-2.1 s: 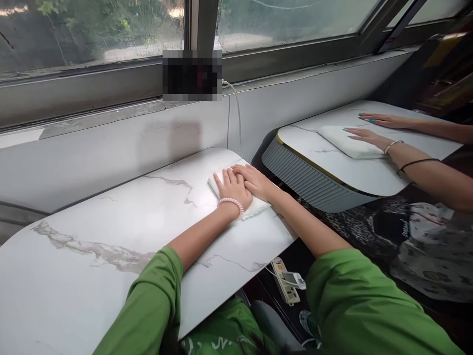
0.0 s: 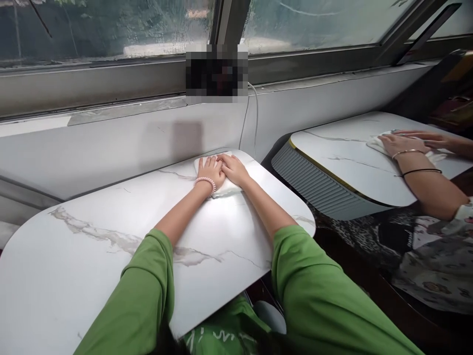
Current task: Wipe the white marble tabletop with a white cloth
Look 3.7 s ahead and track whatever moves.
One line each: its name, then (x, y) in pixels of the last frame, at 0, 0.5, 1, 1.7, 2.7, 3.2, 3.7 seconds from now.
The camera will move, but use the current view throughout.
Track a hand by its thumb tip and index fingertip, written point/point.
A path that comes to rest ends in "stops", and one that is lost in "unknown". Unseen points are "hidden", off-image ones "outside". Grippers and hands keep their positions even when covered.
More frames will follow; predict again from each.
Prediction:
folded white cloth: (219, 175) (208, 169) (233, 218) (228, 235) (188, 183) (214, 246) (216, 260)
left hand: (222, 170)/(221, 160) (211, 164)/(209, 155) (241, 219)/(233, 199) (236, 230)/(230, 208) (189, 179)/(187, 169) (222, 243)/(216, 219) (223, 257)/(218, 231)
right hand: (222, 167)/(214, 161) (213, 161)/(205, 156) (239, 213)/(225, 200) (236, 225)/(221, 211) (192, 176)/(183, 171) (222, 238)/(207, 220) (220, 248)/(206, 230)

